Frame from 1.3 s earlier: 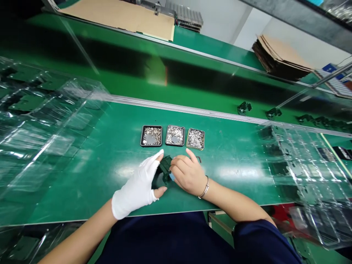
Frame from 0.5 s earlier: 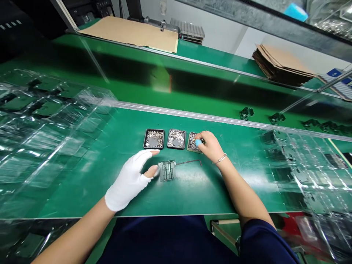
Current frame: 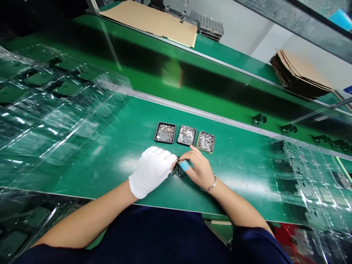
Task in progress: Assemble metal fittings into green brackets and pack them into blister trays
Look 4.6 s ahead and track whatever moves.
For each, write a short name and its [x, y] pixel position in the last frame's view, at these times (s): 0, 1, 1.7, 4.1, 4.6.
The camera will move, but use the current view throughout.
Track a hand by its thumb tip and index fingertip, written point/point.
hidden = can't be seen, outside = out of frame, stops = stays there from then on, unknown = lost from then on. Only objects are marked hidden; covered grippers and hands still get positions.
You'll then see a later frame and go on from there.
green plastic bracket: [67, 88] [67, 88] [67, 88] [69, 97] [183, 166]
left hand: [175, 158]/[170, 165] [175, 160]/[180, 156] [173, 154]/[174, 144] [67, 113]/[49, 91] [159, 151]/[162, 148]
right hand: [183, 162]/[179, 162] [180, 158]/[180, 160] [187, 152]/[185, 148] [202, 144]/[198, 138] [187, 174]/[184, 150]

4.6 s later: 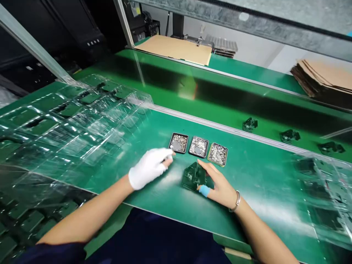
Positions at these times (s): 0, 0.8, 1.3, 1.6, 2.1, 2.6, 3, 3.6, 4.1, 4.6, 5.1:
green plastic bracket: [194, 177] [185, 181] [185, 181] [185, 181] [185, 181] [182, 174] [184, 183] [185, 184] [187, 179] [183, 175] [181, 176]
small metal fitting: hidden hidden [180, 180] [177, 204] [185, 198] [194, 175] [189, 180] hidden hidden hidden hidden
left hand: [172, 160]/[175, 158] [180, 141]/[178, 143] [179, 179]/[174, 185] [179, 200]/[172, 210] [183, 192]/[177, 207] [184, 181]/[182, 162] [187, 188]/[188, 173] [188, 191]/[190, 176] [188, 177]/[192, 173] [184, 179]/[185, 165] [176, 169]/[176, 158]
right hand: [197, 186]/[195, 161] [199, 186]/[193, 169] [189, 182]/[180, 179] [185, 209]/[176, 205] [191, 200]/[189, 200] [199, 176]/[197, 178] [193, 182]/[191, 184] [195, 180]/[192, 180] [194, 179]/[193, 180] [211, 160]/[208, 160] [204, 149]/[202, 150]

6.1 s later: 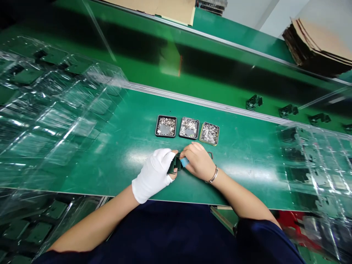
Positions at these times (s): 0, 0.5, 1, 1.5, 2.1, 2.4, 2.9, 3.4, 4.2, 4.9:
green plastic bracket: [175, 164] [176, 166] [175, 166] [174, 170] [174, 160] [167, 160] [167, 159] [167, 159] [173, 159] [179, 164]
black hex key: [210, 153] [210, 153] [210, 153] [210, 153] [183, 151] [183, 152] [175, 152] [176, 154] [199, 149] [199, 149]
left hand: [174, 166]/[177, 153] [173, 168]/[178, 159] [175, 170]/[177, 157] [172, 161]/[172, 164] [174, 171]/[170, 148] [166, 168]/[164, 152] [165, 166]/[164, 151] [165, 166]/[165, 151] [173, 166]/[173, 146] [174, 169]/[173, 150]
right hand: [185, 160]/[180, 159] [187, 163]/[180, 162] [184, 160]/[181, 162] [185, 165]/[175, 163] [193, 154]/[185, 150] [197, 157]/[188, 156] [186, 160]/[179, 159] [186, 164]/[180, 163] [180, 168]/[176, 166] [212, 134]/[205, 133]

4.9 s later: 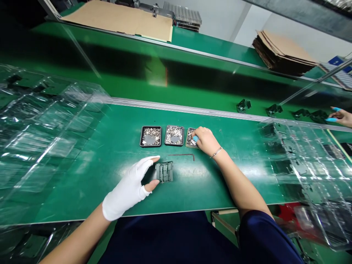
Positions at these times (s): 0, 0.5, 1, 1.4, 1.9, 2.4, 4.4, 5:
left hand: [159, 178]/[159, 159] [153, 167]/[155, 156] [160, 171]/[160, 174] [160, 167]/[167, 160] [162, 166]/[167, 161] [162, 165]/[164, 156] unknown
right hand: [198, 138]/[192, 138] [200, 142]/[196, 143] [167, 171]/[162, 172] [168, 166]/[165, 167] [169, 167]/[166, 167] [167, 165]/[165, 162] unknown

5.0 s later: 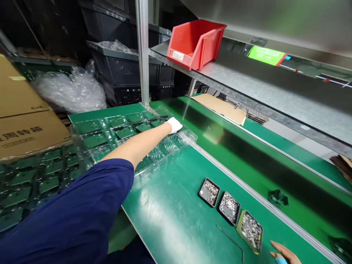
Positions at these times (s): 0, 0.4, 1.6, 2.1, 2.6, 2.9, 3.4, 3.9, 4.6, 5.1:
green plastic bracket: hidden [183, 113] [214, 259] [214, 259] [214, 259] [214, 259] [214, 259] [214, 259] [214, 253] [214, 256]
small metal fitting: hidden hidden hidden [221, 212] [216, 239] [222, 232] outside [232, 262] [222, 253] hidden
left hand: [183, 132]/[180, 130] [177, 117]/[178, 121] [202, 185]/[200, 184] [224, 212]/[218, 214] [229, 229]/[213, 235] [222, 221]/[219, 225] outside/[219, 259] outside/[216, 239] outside/[221, 236] outside/[219, 242]

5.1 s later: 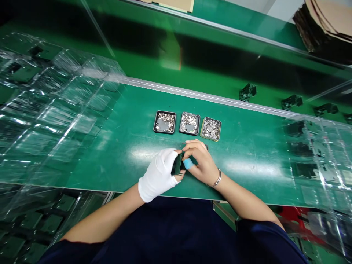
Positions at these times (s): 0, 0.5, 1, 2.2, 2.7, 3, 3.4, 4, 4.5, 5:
left hand: [182, 169]/[182, 154] [178, 156]/[185, 149] [177, 158]/[181, 151] [173, 150]/[175, 143] [171, 148]/[173, 143] [170, 148]/[173, 144] [171, 148]/[173, 144] [171, 149]/[174, 145] [171, 150]/[173, 148] [170, 149]/[172, 147]
right hand: [187, 159]/[184, 160] [186, 156]/[185, 157] [187, 157]/[183, 157] [196, 131]/[191, 133] [194, 125]/[189, 125] [197, 126]/[189, 127] [196, 127]/[188, 128] [195, 123]/[188, 124] [193, 122]/[189, 123] [195, 122]/[193, 123]

